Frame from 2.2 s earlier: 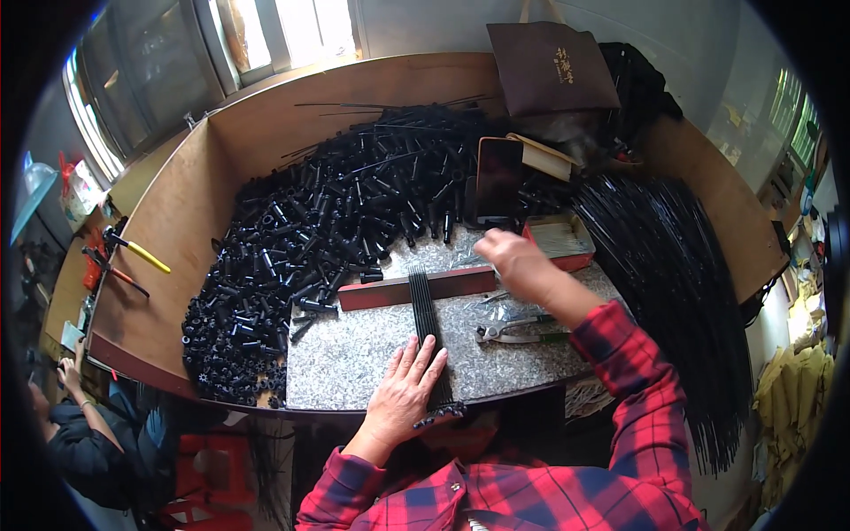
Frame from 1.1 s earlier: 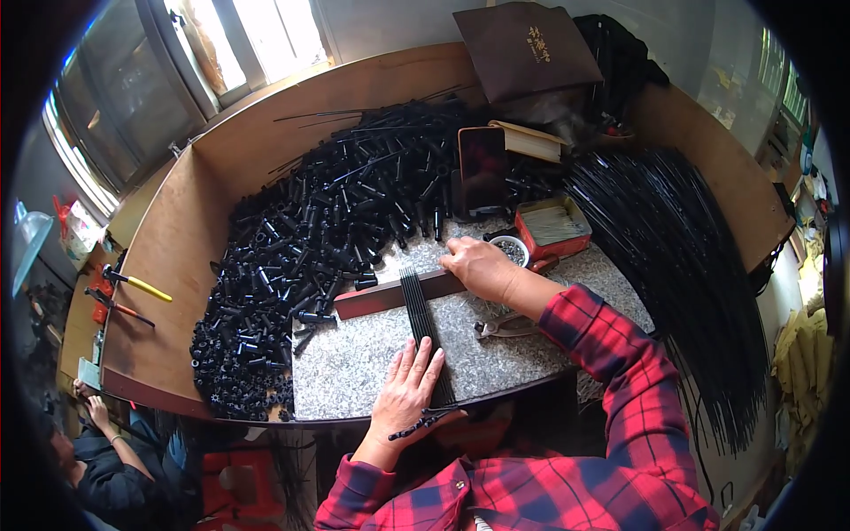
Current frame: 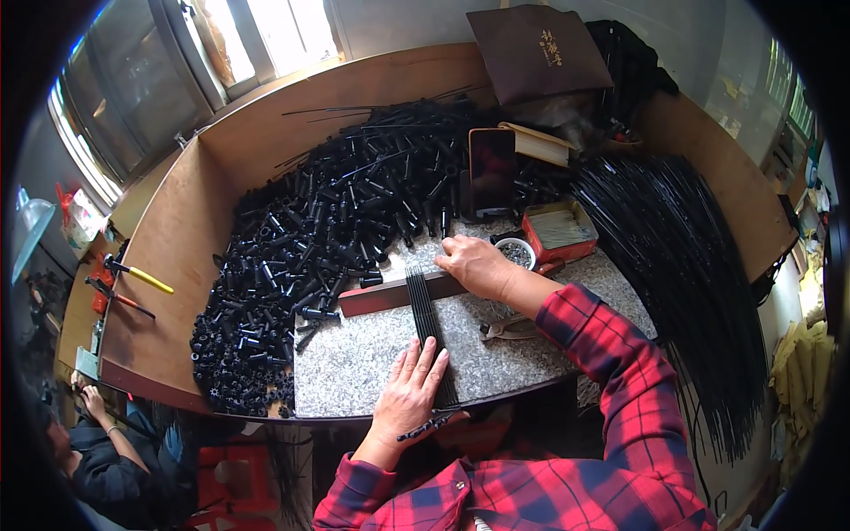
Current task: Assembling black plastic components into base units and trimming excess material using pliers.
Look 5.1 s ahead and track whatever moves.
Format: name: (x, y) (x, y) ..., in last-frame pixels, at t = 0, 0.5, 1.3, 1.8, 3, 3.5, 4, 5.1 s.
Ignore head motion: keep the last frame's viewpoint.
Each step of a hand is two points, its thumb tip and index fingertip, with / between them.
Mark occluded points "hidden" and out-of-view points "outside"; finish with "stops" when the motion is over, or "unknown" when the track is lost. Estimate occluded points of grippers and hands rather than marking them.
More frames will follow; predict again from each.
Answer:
bundle of black umbrella ribs: hidden hidden hidden (429, 330) (414, 371) stops
right hand: (452, 267)/(444, 261) (450, 267)/(446, 265) (444, 268)/(434, 262) (444, 266)/(419, 257) (576, 225)/(573, 222) (544, 385)/(504, 381) (538, 384)/(499, 379) (535, 393)/(510, 394)

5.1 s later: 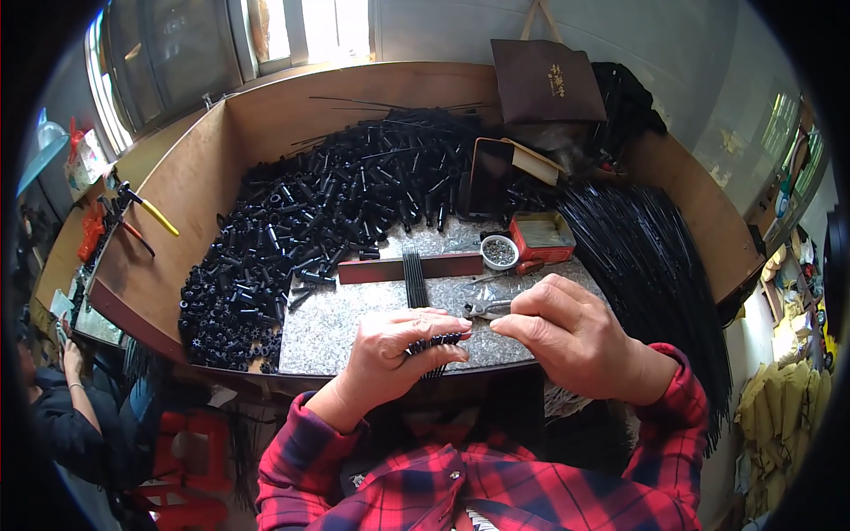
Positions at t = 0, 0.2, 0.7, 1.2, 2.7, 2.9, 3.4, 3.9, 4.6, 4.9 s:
bundle of black umbrella ribs: (420, 308) (418, 306) (415, 312) (447, 342) (442, 338) (480, 321) (505, 319) (477, 341) (443, 355) (439, 383)
thin metal wire: (478, 328) (476, 329) (408, 352) hidden hidden hidden hidden hidden hidden hidden
left hand: (461, 358)/(466, 327) (465, 363)/(467, 329) (475, 381)/(472, 342) (444, 392)/(442, 329) (423, 377)/(440, 364) (443, 459)/(447, 453) (409, 470)/(412, 464) (377, 484)/(373, 481) (357, 427)/(353, 418) (427, 362)/(407, 281)
right hand: (520, 332)/(502, 321) (515, 333)/(496, 323) (463, 361)/(444, 327) (459, 301)/(459, 283) (509, 290)/(482, 302) (545, 245)/(514, 266) (456, 359)/(450, 357) (444, 392)/(444, 387) (427, 397)/(428, 391) (422, 416)/(429, 408)

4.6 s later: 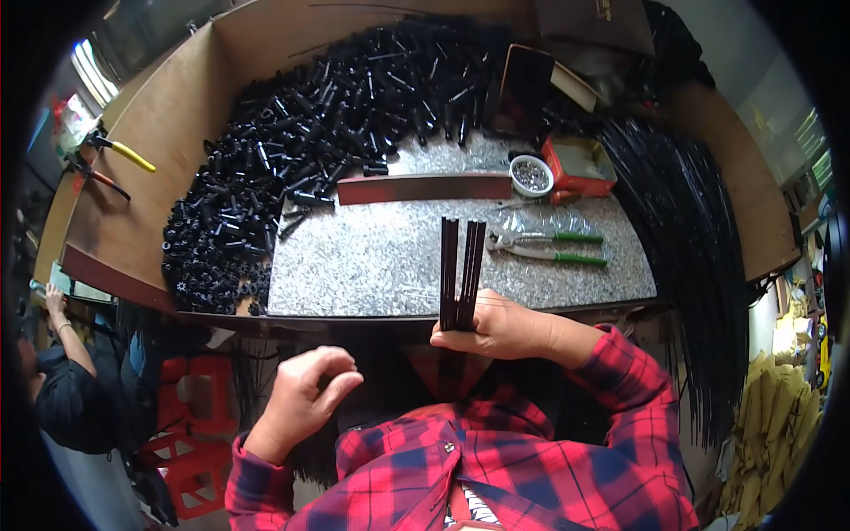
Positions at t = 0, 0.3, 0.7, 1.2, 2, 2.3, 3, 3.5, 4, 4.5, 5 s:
bundle of black umbrella ribs: (460, 292) (454, 327) (470, 317) (464, 332) (429, 278) (436, 279) (409, 290) (450, 345) stops
short black plastic notched cap: (376, 170) (376, 170) (376, 170) hidden hidden hidden hidden (394, 287) (399, 281) (396, 265) (403, 259)
left hand: (354, 377)/(349, 367) (445, 315)/(422, 197) (522, 391)/(540, 298) (409, 187)/(389, 161) (371, 174)/(371, 165) (388, 199)/(389, 189) (346, 224)/(343, 202) (414, 280)/(412, 278) (383, 258)/(408, 248) (386, 261)/(397, 243) (396, 259)/(402, 234)
right hand: (438, 343)/(440, 335) (431, 368)/(439, 357) (461, 333)/(442, 335) (447, 305)/(452, 312) (427, 297)/(430, 283) (430, 300)/(432, 264) (408, 315)/(413, 303) (435, 305)/(434, 308) (441, 297)/(435, 305) (436, 301)/(434, 310) (435, 301)/(433, 309)

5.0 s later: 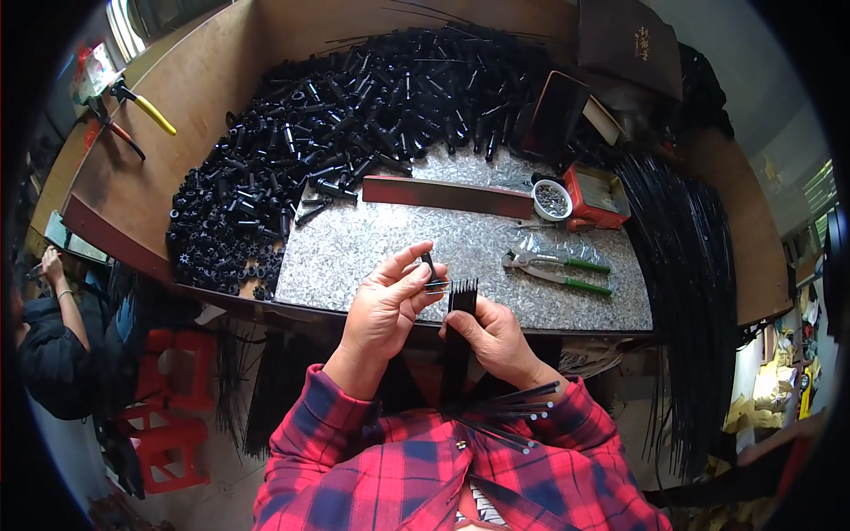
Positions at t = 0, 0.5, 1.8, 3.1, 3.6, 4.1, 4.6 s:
short black plastic notched cap: (429, 269) (433, 268) (437, 275) (438, 283) (440, 287) (448, 282) (456, 277)
left hand: (420, 268)/(428, 245) (426, 271)/(431, 242) (424, 291)/(432, 266) (436, 305)/(448, 290) (427, 298)/(453, 288) (434, 291)/(458, 279) (442, 288)/(472, 279)
right hand: (451, 314)/(447, 322) (452, 316)/(446, 325) (442, 316)/(439, 316) (444, 327)/(450, 328) (444, 326)/(443, 329) (508, 273)/(514, 264) (487, 153)/(487, 151)

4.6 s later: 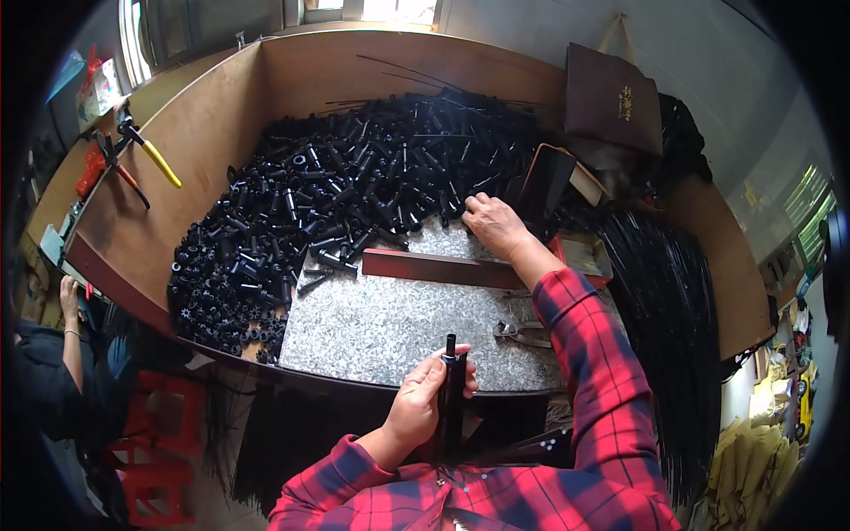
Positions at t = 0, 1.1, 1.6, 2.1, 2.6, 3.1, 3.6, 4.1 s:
long black plastic runner tube: (470, 220) (467, 328) (462, 335) (451, 331) (447, 334) (432, 338) (424, 339) (419, 340)
left hand: (438, 359)/(464, 348) (449, 363)/(477, 358) (453, 371)/(477, 368) (436, 361)/(462, 362) (434, 366)/(459, 365) (421, 369)/(448, 357) (418, 369)/(441, 350) (418, 365)/(447, 349)
right hand: (476, 223)/(476, 221) (468, 328)/(459, 297) (461, 339)/(462, 301) (459, 344)/(459, 293) (456, 375)/(455, 350) (442, 379)/(465, 361) (443, 386)/(439, 391) (447, 377)/(430, 378)

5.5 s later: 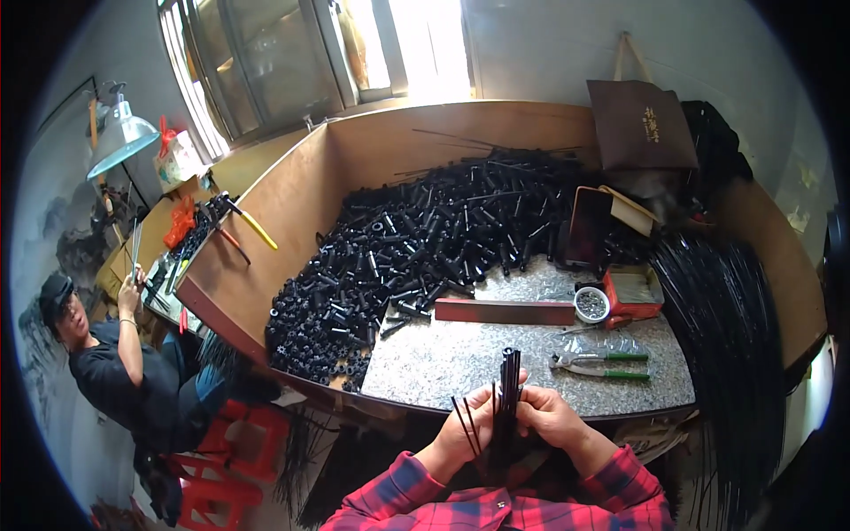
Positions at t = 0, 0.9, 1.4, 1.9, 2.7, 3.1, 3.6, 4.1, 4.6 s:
bundle of black umbrella ribs: (502, 418) (486, 384) (472, 384) (491, 413) (386, 401) (375, 396) (375, 397) (370, 402) (357, 392)
long black plastic runner tube: (513, 372) (499, 350) (491, 361) (506, 391) (403, 388) (401, 387) (398, 387) (381, 391) (375, 397)
left hand: (499, 396)/(522, 380) (496, 398)/(489, 376) (497, 394)/(490, 383) (504, 416)/(494, 398) (417, 414)/(413, 392) (412, 411)/(408, 386) (414, 409)/(399, 386) (422, 410)/(369, 384) (404, 407)/(387, 390)
right hand: (514, 404)/(509, 412) (500, 395)/(492, 393) (498, 400)/(495, 405) (500, 418)/(499, 416) (431, 422)/(438, 424) (427, 416)/(437, 422) (427, 412)/(438, 421) (408, 407)/(420, 410) (408, 416)/(413, 419)

